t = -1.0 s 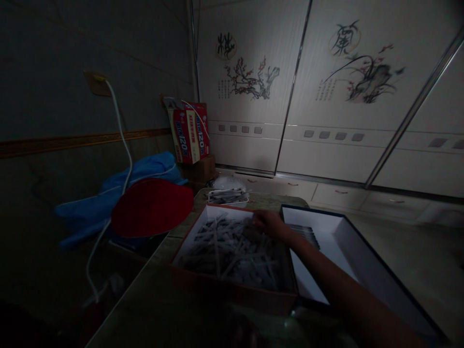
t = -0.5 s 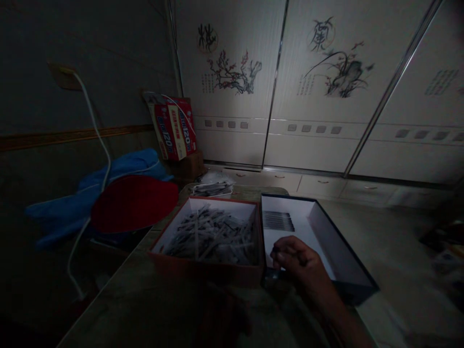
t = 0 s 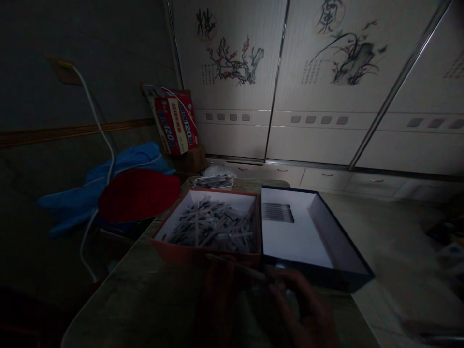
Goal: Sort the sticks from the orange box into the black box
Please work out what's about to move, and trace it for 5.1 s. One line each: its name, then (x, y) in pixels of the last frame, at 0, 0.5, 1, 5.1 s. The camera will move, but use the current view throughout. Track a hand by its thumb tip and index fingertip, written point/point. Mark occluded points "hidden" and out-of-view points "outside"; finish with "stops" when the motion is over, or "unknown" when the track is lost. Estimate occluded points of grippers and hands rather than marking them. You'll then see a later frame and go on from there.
translucent stick with dark tip: (242, 270) (238, 271) (234, 274) hidden
right hand: (271, 288)/(270, 281) (267, 285)/(265, 281) (264, 293)/(262, 283) (244, 222)/(246, 219)

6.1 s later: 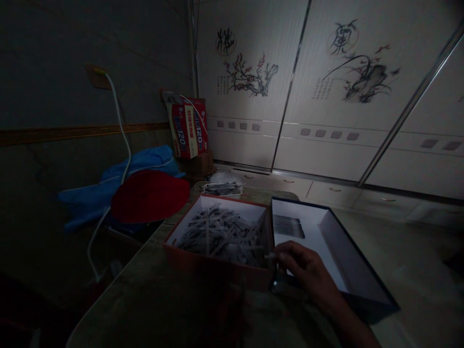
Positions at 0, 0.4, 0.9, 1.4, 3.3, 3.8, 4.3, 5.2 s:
translucent stick with dark tip: (274, 255) (264, 294) (263, 302) (265, 314) hidden hidden hidden hidden
left hand: (242, 297)/(242, 289) (243, 303)/(251, 297) (245, 306)/(248, 300) (251, 326)/(254, 302) unknown
right hand: (278, 254)/(274, 258) (288, 298)/(282, 296) (279, 314)/(271, 295) (281, 327)/(269, 316) (278, 239)/(278, 234) (279, 232)/(281, 228) (278, 251)/(277, 258) (281, 246)/(280, 253)

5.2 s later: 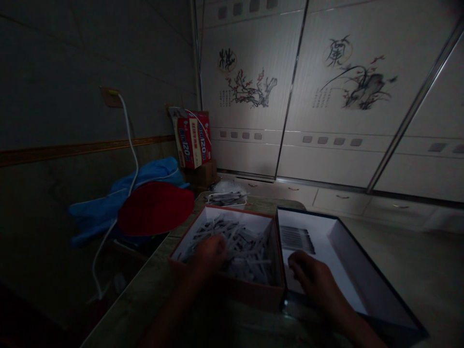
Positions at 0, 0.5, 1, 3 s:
left hand: (223, 251)/(225, 250) (221, 239)/(219, 241) (220, 239)/(219, 241) (236, 310)/(243, 301)

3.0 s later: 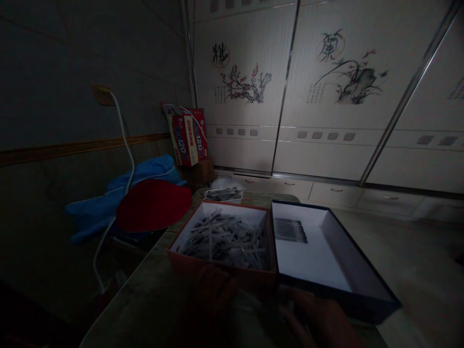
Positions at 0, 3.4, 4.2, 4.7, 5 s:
left hand: (232, 294)/(238, 286) (244, 300)/(246, 287) (239, 296)/(243, 291) (239, 298)/(243, 307) (241, 299)/(245, 309)

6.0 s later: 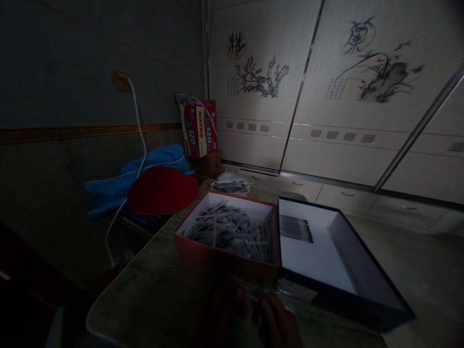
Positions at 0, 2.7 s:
translucent stick with dark tip: (251, 297) (239, 269)
left hand: (241, 285)/(246, 288) (229, 259)/(234, 260)
right hand: (264, 304)/(257, 311) (249, 278)/(245, 280)

